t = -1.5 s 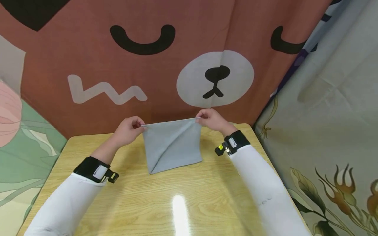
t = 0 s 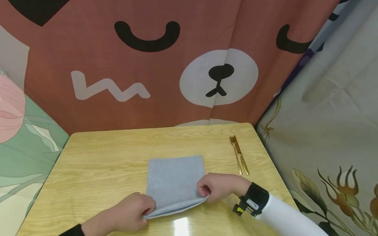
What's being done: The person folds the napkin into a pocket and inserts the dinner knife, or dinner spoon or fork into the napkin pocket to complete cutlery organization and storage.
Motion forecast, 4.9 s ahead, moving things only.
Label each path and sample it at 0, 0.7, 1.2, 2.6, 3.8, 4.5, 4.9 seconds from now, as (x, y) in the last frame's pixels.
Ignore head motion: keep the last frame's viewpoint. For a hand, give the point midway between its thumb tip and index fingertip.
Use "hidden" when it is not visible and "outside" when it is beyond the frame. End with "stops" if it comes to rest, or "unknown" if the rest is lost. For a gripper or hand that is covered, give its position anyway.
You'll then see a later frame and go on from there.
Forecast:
grey cloth napkin: (176, 185) (177, 193) (177, 194) (176, 167) (176, 170) stops
left hand: (143, 216) (157, 218) (158, 185) (162, 176) (155, 201) (159, 201) (154, 168)
right hand: (211, 197) (203, 212) (195, 179) (190, 180) (208, 189) (196, 197) (193, 199)

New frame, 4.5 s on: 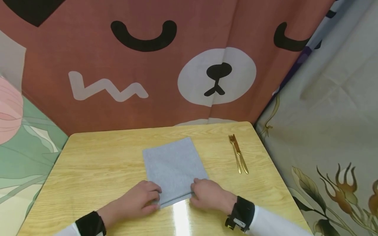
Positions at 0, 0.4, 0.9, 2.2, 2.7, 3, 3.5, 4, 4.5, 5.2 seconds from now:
left hand: (158, 201) (153, 168) (150, 170) (162, 204) (163, 188) (159, 182) (158, 190) (153, 202) (153, 199) (155, 195)
right hand: (195, 197) (192, 199) (198, 197) (199, 155) (201, 155) (201, 160) (196, 175) (202, 197) (206, 193) (206, 191)

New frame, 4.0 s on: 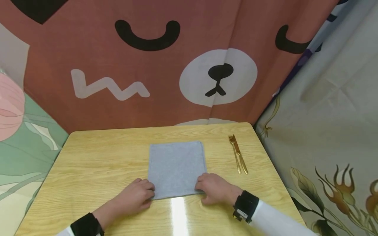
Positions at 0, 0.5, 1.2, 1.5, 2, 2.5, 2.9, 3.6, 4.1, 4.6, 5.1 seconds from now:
grey cloth napkin: (177, 169) (178, 169) (177, 168) (177, 168) (176, 164) (176, 162) stops
left hand: (153, 200) (153, 197) (155, 194) (154, 196) (153, 183) (152, 168) (153, 161) stops
right hand: (202, 196) (206, 192) (205, 190) (206, 189) (204, 177) (201, 165) (200, 158) stops

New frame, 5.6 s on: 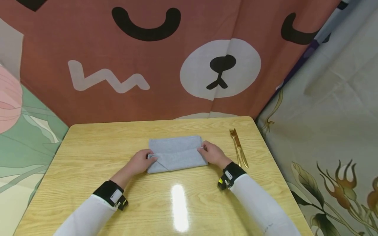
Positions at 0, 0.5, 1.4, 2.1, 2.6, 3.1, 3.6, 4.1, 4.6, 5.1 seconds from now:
left hand: (156, 158) (154, 155) (155, 157) (154, 157) (155, 156) (154, 157) (154, 159) (154, 160) (151, 146) (151, 138)
right hand: (202, 150) (202, 150) (203, 150) (204, 151) (204, 151) (204, 152) (204, 154) (203, 155) (202, 142) (197, 136)

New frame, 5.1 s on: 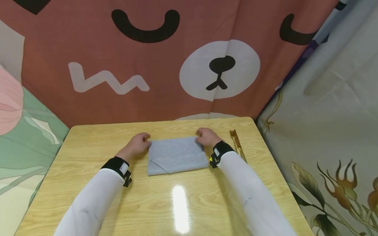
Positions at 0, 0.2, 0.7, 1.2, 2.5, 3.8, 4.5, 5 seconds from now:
grey cloth napkin: (177, 156) (177, 156) (177, 158) (177, 158) (177, 170) stops
left hand: (151, 139) (153, 142) (155, 143) (155, 145) (154, 180) (159, 178) (173, 178) unknown
right hand: (197, 137) (198, 140) (197, 141) (198, 142) (206, 173) (206, 178) (185, 176) (186, 176)

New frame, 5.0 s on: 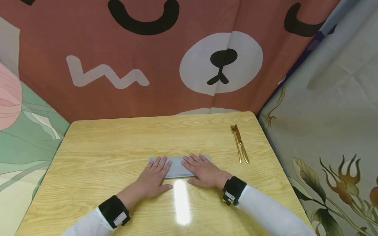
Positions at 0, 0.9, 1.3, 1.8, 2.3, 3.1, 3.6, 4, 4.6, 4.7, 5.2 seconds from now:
right hand: (186, 171) (193, 170) (195, 165) (167, 162) (180, 171) (199, 152) stops

